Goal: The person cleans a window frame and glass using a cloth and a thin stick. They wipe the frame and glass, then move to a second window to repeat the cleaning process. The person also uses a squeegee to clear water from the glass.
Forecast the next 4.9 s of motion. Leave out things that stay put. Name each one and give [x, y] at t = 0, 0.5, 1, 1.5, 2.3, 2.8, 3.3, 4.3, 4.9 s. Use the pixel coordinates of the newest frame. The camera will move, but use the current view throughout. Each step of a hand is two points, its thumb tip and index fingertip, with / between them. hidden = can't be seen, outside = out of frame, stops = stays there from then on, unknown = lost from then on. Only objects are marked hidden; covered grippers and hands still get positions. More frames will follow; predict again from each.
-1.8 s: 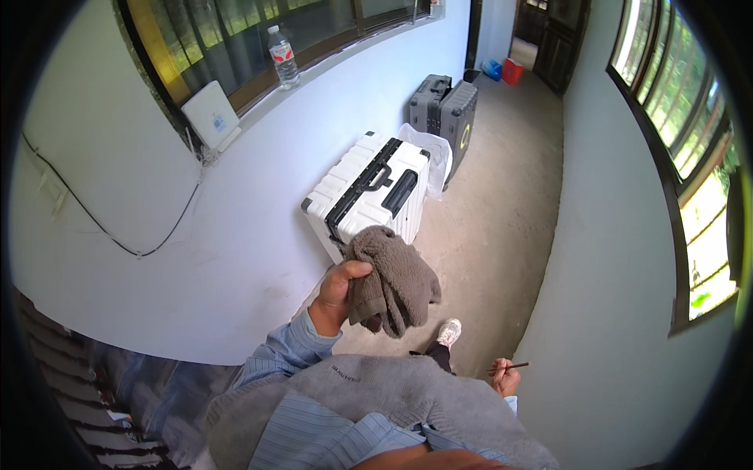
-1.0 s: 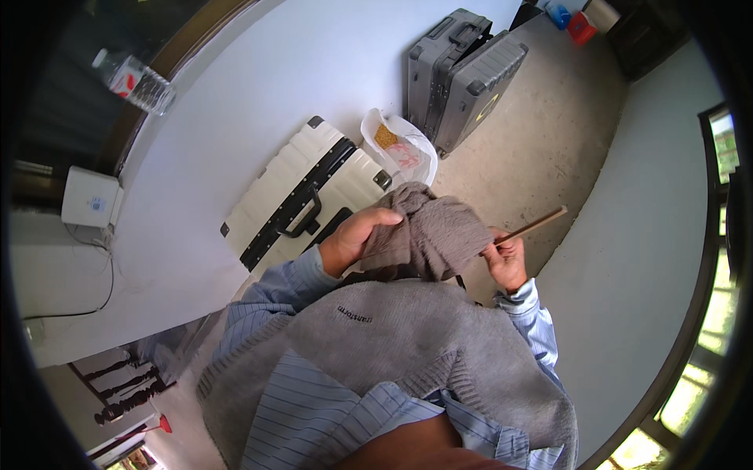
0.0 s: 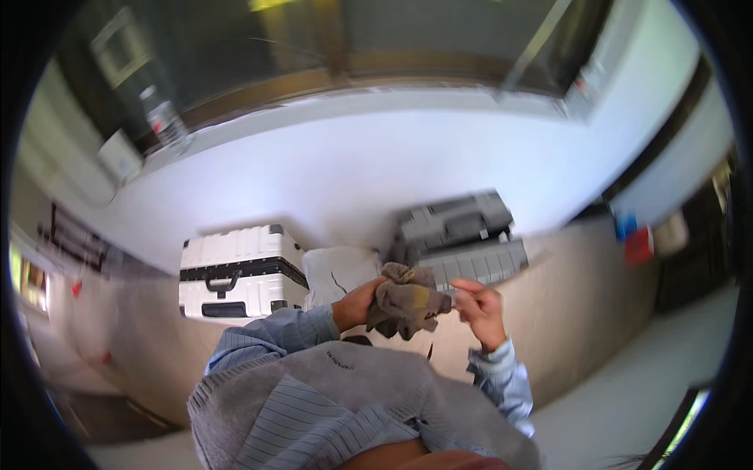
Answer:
gray-brown cloth: [407, 300] [220, 45] [237, 21] [250, 4] outside outside outside [238, 68] [226, 67]
thin wooden stick: [461, 298] [495, 237] [500, 243] [500, 214] [496, 209] [501, 228] [499, 227] [527, 245] [480, 215]
left hand: [394, 298]/[405, 283] [248, 59]/[238, 45] unknown
right hand: [460, 295]/[455, 284] [494, 224]/[482, 228] [496, 234]/[487, 236] [504, 201]/[493, 203] [491, 200]/[479, 205] [499, 215]/[487, 220] [498, 214]/[486, 218] [525, 232]/[515, 236] [471, 204]/[462, 210]

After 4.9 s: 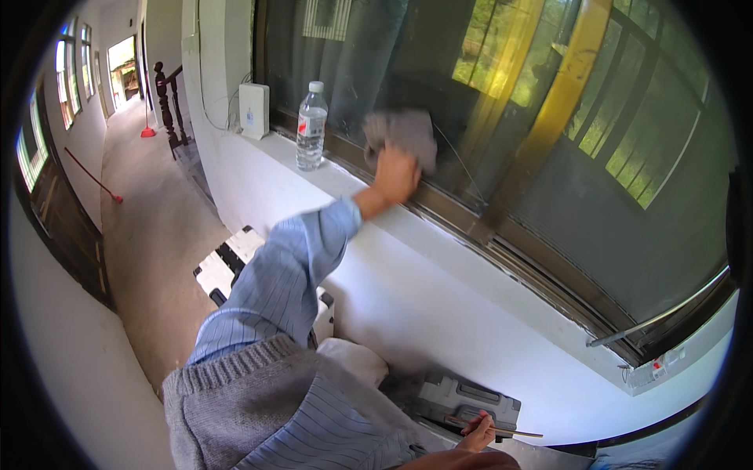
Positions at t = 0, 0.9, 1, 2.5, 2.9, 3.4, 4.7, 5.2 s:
gray-brown cloth: [400, 136] [422, 170] [416, 173] [607, 155] [583, 173] [471, 187] outside [514, 102]
thin wooden stick: [489, 428] [444, 415] [446, 415] outside outside [466, 455] [470, 442] [456, 432]
left hand: [415, 169]/[419, 144] [418, 198]/[435, 186] [415, 199]/[430, 189] [604, 183]/[619, 173] [571, 196]/[586, 189] [473, 212]/[490, 201] [583, 13]/[589, 4] [515, 126]/[539, 115]
right hand: [492, 415]/[481, 414] [449, 402]/[437, 398] [449, 402]/[438, 398] [467, 464]/[458, 457] [468, 461]/[459, 454] [468, 447]/[457, 439] [474, 434]/[463, 429] [455, 421]/[444, 414]

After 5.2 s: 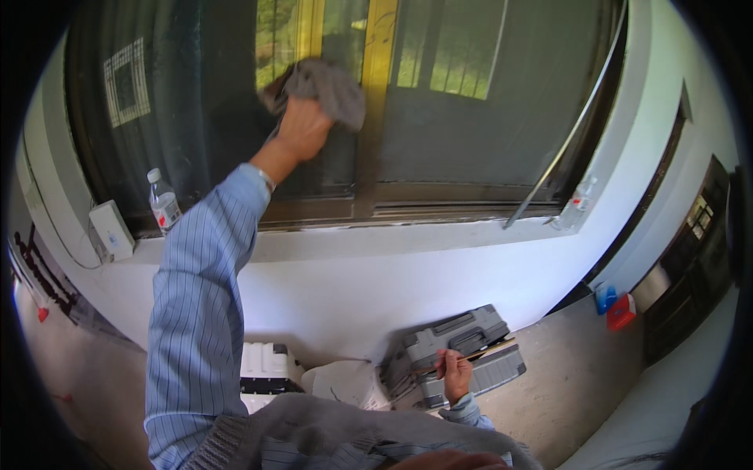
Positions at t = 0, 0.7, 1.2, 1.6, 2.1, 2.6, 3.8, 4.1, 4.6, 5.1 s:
gray-brown cloth: [320, 90] [316, 319] [150, 407] [105, 444] hidden [109, 438] [108, 362] [106, 311] [112, 88] [160, 25]
thin wooden stick: [462, 358] [444, 321] [353, 312] [184, 205] [162, 165] [244, 125] [438, 167] [444, 249] [438, 392] [467, 404]
clear water bottle with red label: [164, 204] [164, 204] [164, 204] [164, 204] [180, 214] [230, 208] [373, 200] stops
left hand: [330, 109]/[346, 89] [300, 309]/[309, 277] [126, 412]/[124, 388] unknown
right hand: [453, 352]/[441, 355] [441, 313]/[425, 325] [332, 316]/[327, 321] [178, 211]/[186, 193] [166, 176]/[185, 165] [228, 161]/[254, 155] [423, 159]/[438, 156] [415, 234]/[417, 236] [418, 373]/[418, 378] [447, 390]/[450, 390]

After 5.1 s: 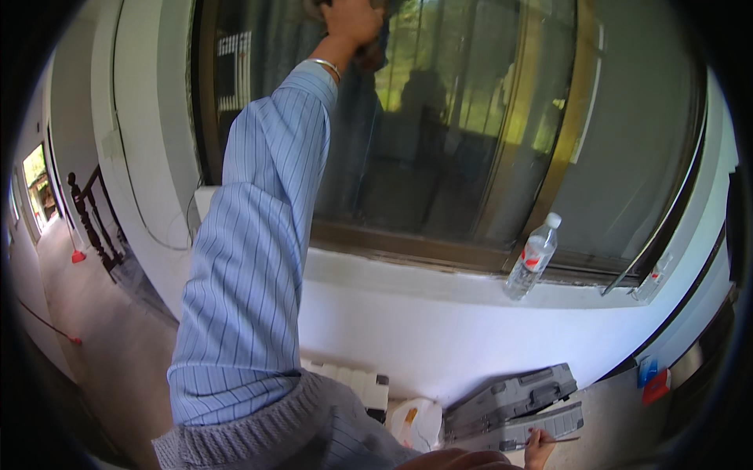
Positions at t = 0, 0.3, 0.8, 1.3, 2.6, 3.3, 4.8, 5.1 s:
gray-brown cloth: [351, 16] [453, 126] [326, 6] [305, 125] [452, 124] [327, 172] [222, 125] [213, 99]
thin wooden stick: [544, 442] [532, 418] hidden hidden hidden [487, 418] hidden hidden
left hand: [385, 22]/[374, 6] [436, 163]/[450, 151] [363, 48]/[355, 15] [339, 145]/[325, 115] [449, 152]/[465, 138] [355, 184]/[351, 164] [249, 106]/[234, 103] [252, 89]/[235, 78]
right hand: [531, 428]/[530, 430] [520, 409]/[516, 410] [509, 431]/[510, 430] [510, 429]/[505, 429] [511, 457]/[514, 459] [471, 408]/[467, 413] [474, 413]/[473, 415] [470, 418]/[472, 419]

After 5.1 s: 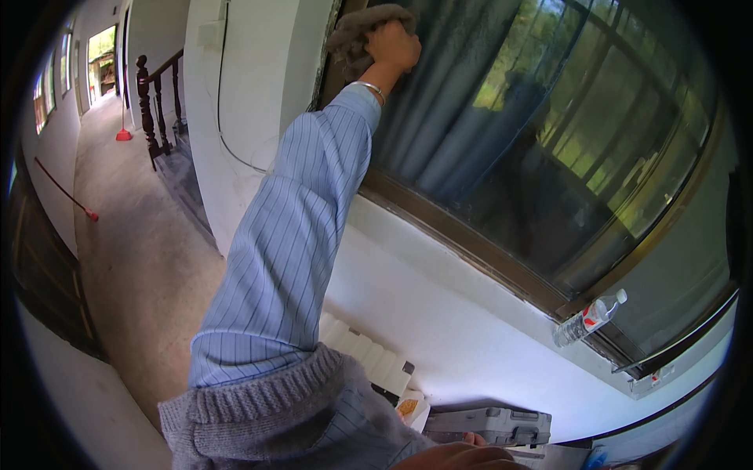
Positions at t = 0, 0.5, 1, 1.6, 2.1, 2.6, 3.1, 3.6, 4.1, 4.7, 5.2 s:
gray-brown cloth: [366, 31] [366, 71] [367, 91] [369, 114] [386, 131] [408, 166] [509, 254] [543, 188] [506, 240] [475, 229] [484, 237]
thin wooden stick: hidden [482, 436] [477, 435] [469, 432] [462, 433] [462, 445] [466, 447] [467, 458] [473, 446] [473, 449] [469, 438]
left hand: [414, 40]/[398, 20] [413, 64]/[387, 49] [412, 87]/[387, 75] [413, 108]/[384, 99] [431, 134]/[406, 121] [447, 179]/[433, 166] [522, 280]/[528, 271] [547, 224]/[558, 216] [492, 261]/[498, 261] [476, 254]/[489, 244] [488, 261]/[494, 256]
right hand: [466, 435]/[466, 436] [469, 423]/[463, 427] [473, 431]/[466, 434] [457, 418]/[447, 421] [449, 419]/[440, 421] [449, 429]/[441, 430] [456, 433]/[448, 433] [461, 442]/[453, 442] [465, 430]/[457, 430] [465, 434]/[457, 434] [458, 424]/[451, 424]

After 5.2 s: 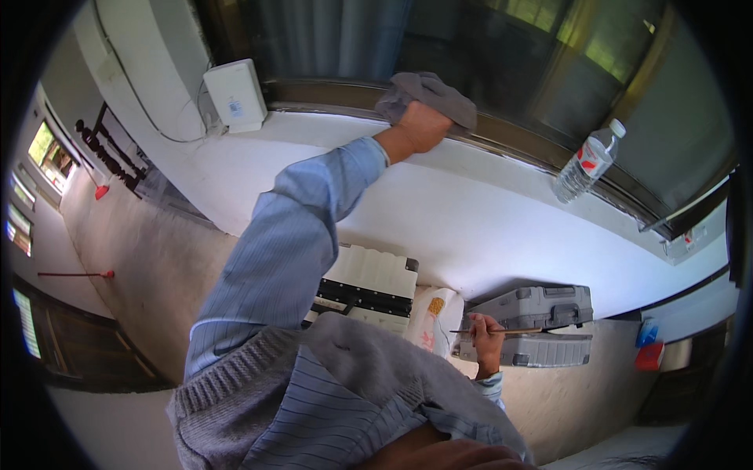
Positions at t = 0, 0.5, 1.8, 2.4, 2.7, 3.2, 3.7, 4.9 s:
gray-brown cloth: [428, 99] [447, 96] [306, 76] [404, 81] [416, 86] [356, 103] [416, 131] [425, 116]
thin wooden stick: [495, 331] [493, 340] [474, 319] [477, 328] [484, 327] [488, 332] [494, 331] [526, 361]
left hand: [443, 124]/[448, 116] [464, 117]/[467, 104] [327, 58]/[315, 57] [441, 103]/[432, 85] [431, 96]/[425, 81] [380, 113]/[372, 104] [429, 143]/[429, 131] [439, 95]/[425, 92]
right hand: [479, 317]/[472, 319] [478, 323]/[471, 326] [454, 307]/[448, 310] [458, 318]/[451, 321] [468, 314]/[460, 317] [470, 318]/[463, 321] [480, 315]/[472, 317] [514, 346]/[505, 346]

